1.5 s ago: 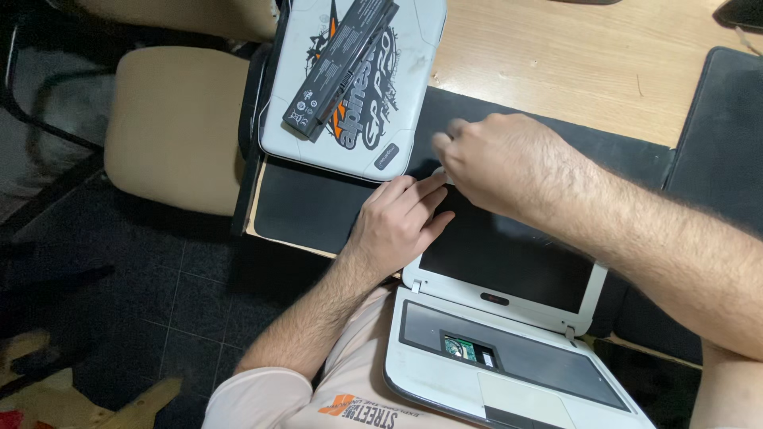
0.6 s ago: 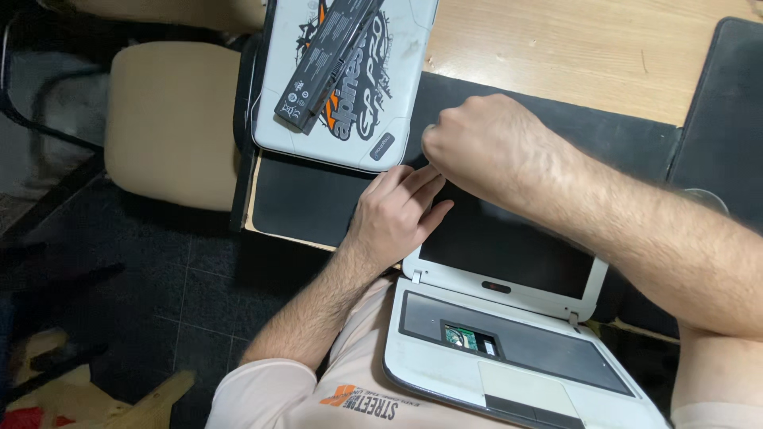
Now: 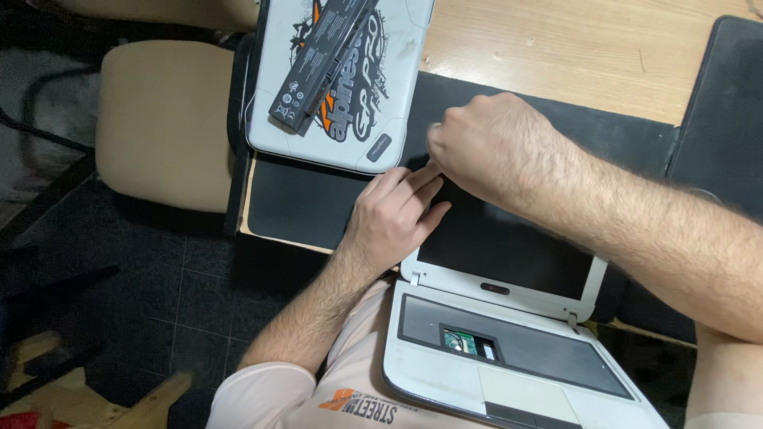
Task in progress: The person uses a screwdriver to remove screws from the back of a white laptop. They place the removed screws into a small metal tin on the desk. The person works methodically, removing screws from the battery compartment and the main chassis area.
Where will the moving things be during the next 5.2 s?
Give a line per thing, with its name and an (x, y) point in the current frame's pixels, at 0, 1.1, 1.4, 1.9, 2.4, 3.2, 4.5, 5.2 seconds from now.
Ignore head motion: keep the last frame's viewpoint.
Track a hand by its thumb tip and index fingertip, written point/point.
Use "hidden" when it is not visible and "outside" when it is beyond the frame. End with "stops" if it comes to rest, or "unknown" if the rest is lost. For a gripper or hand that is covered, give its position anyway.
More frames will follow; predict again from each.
orange and red screwdriver: hidden hidden (616, 251) outside (748, 252) (535, 242) (454, 239) (454, 244)
left hand: (447, 202)/(441, 181) (455, 205)/(454, 183) (451, 204)/(453, 184) (437, 197)/(452, 177) (435, 193)/(452, 179) (418, 251)/(428, 227) (423, 269)/(430, 248) (421, 270)/(425, 249)
right hand: (456, 146)/(468, 155) (476, 163)/(475, 157) (585, 239)/(593, 235) (749, 236)/outside (739, 233)/(747, 235) (513, 257)/(530, 244) (446, 246)/(448, 232) (444, 253)/(450, 238)

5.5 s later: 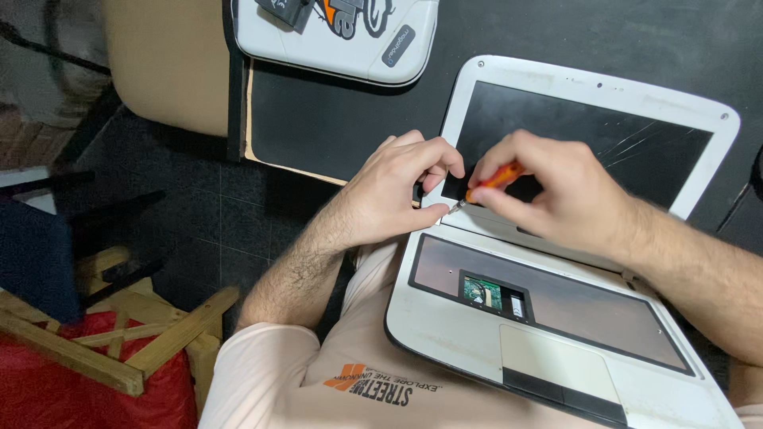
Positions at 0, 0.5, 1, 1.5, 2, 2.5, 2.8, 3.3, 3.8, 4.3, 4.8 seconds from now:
left hand: (444, 206)/(454, 179) (433, 201)/(447, 184) (428, 197)/(442, 199) (451, 230)/(443, 224) (451, 218)/(454, 212) (447, 213)/(442, 219) (447, 211)/(433, 215) (436, 221)/(448, 222) (430, 222)/(439, 220) (432, 169)/(455, 175) (428, 167)/(457, 173)
right hand: (474, 196)/(483, 179) (442, 225)/(506, 234) (488, 226)/(483, 246) (455, 226)/(466, 247) (461, 219)/(470, 238) (435, 237)/(441, 231) (445, 227)/(458, 242) (469, 231)/(466, 248) (458, 226)/(456, 241) (482, 205)/(477, 227) (486, 209)/(471, 209)

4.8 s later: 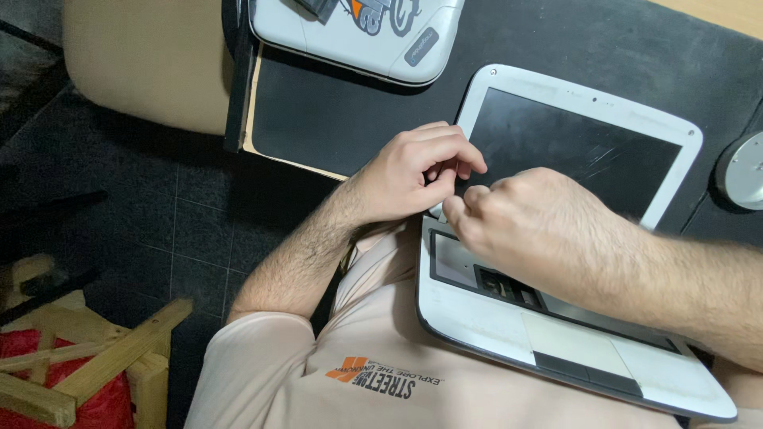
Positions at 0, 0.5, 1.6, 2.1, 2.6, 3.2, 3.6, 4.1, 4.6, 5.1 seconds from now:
white netbook laptop with dark underside: (551, 242) (548, 246) (530, 250) (561, 301) (539, 211) (565, 154) (572, 131) (606, 107) stops
orange and red screwdriver: hidden (619, 214) (714, 247) (732, 300) (719, 272) (750, 258) outside outside outside outside
left hand: (445, 167)/(475, 173) (440, 151)/(477, 132) (453, 190)/(465, 123) (414, 315)/(478, 198) (429, 198)/(424, 155) (494, 122)/(473, 75) (529, 119)/(523, 52) (596, 169)/(661, 114) (624, 177)/(693, 107) (622, 174)/(692, 105)
right hand: (495, 208)/(481, 209) (628, 227)/(613, 187) (642, 245)/(700, 247) (683, 386)/(706, 315) (637, 269)/(693, 282) (658, 234)/(724, 251) outside outside outside outside

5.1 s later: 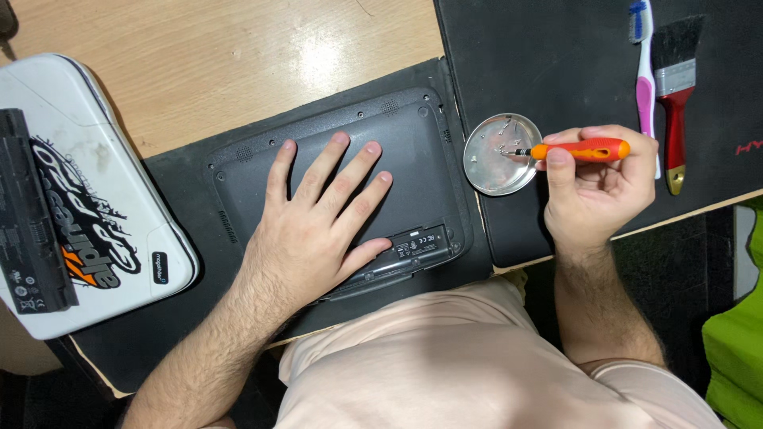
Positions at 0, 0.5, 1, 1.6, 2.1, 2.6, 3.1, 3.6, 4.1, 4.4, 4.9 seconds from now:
orange and red screwdriver: (573, 151) (558, 148) (554, 149) (563, 152) (552, 151) (633, 165) (496, 242) (468, 255) (468, 257) (467, 257) (464, 265)
left hand: (391, 242)/(386, 175) (389, 241)/(385, 176) (390, 236)/(370, 178) (362, 210)/(354, 206) (367, 212)/(359, 205) (352, 222)/(345, 226) (388, 287)/(372, 281) (384, 280)/(372, 287) (390, 281)/(367, 289) stops
right hand: (557, 143)/(591, 138) (543, 145)/(580, 138) (537, 145)/(578, 138) (547, 145)/(587, 138) (535, 145)/(574, 140) (642, 159)/(661, 146) (473, 248)/(508, 222) (447, 256)/(473, 239) (448, 260)/(471, 242) (445, 256)/(467, 242) (435, 263)/(459, 253)

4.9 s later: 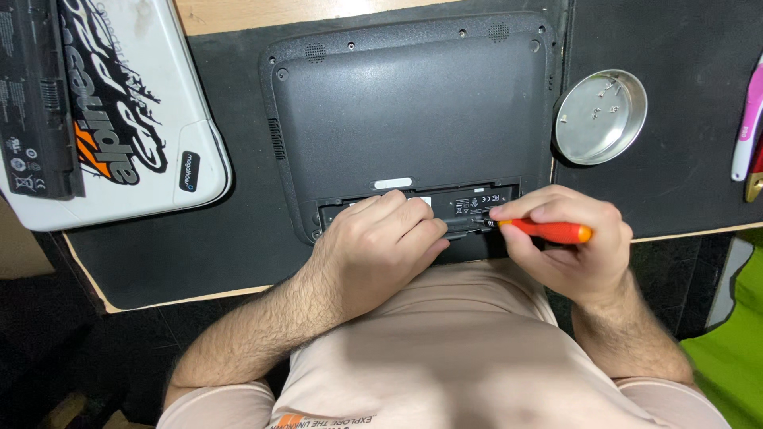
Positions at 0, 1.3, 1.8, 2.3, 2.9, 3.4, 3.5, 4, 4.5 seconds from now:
orange and red screwdriver: (540, 229) (494, 229) (496, 229) (494, 232) (490, 228) (483, 228) (490, 234) (656, 203) (689, 153)
left hand: (445, 237)/(425, 237) (437, 238)/(460, 148) (438, 239)/(460, 149) (437, 238)/(459, 149) (426, 217)/(404, 210) (401, 224)/(365, 225) (399, 227)/(365, 227) (417, 231)/(393, 220) (421, 229)/(404, 216)
right hand: (501, 223)/(543, 214) (477, 252)/(542, 262) (484, 265)/(548, 261) (495, 256)/(544, 264) (488, 246)/(534, 261) (507, 250)/(526, 272) (500, 254)/(499, 242) (645, 194)/(646, 190) (682, 131)/(705, 144)

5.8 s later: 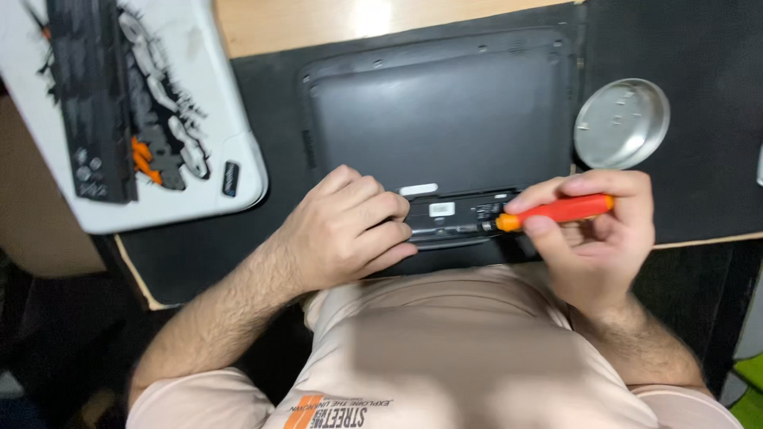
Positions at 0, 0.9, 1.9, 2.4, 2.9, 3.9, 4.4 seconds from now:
orange and red screwdriver: (550, 213) (467, 220) (451, 220) (445, 224) (456, 230) (432, 234) (433, 232)
left hand: (421, 242)/(396, 234) (382, 252)/(360, 245) (376, 246)/(364, 244) (374, 247)/(364, 244) (374, 246)/(364, 243) (366, 248)/(364, 244) (368, 248)/(364, 243)
right hand: (532, 211)/(576, 194) (451, 217)/(477, 210) (440, 215)/(459, 209) (433, 219)/(455, 214) (444, 234)/(475, 204) (415, 244)/(440, 215) (417, 238)/(443, 214)

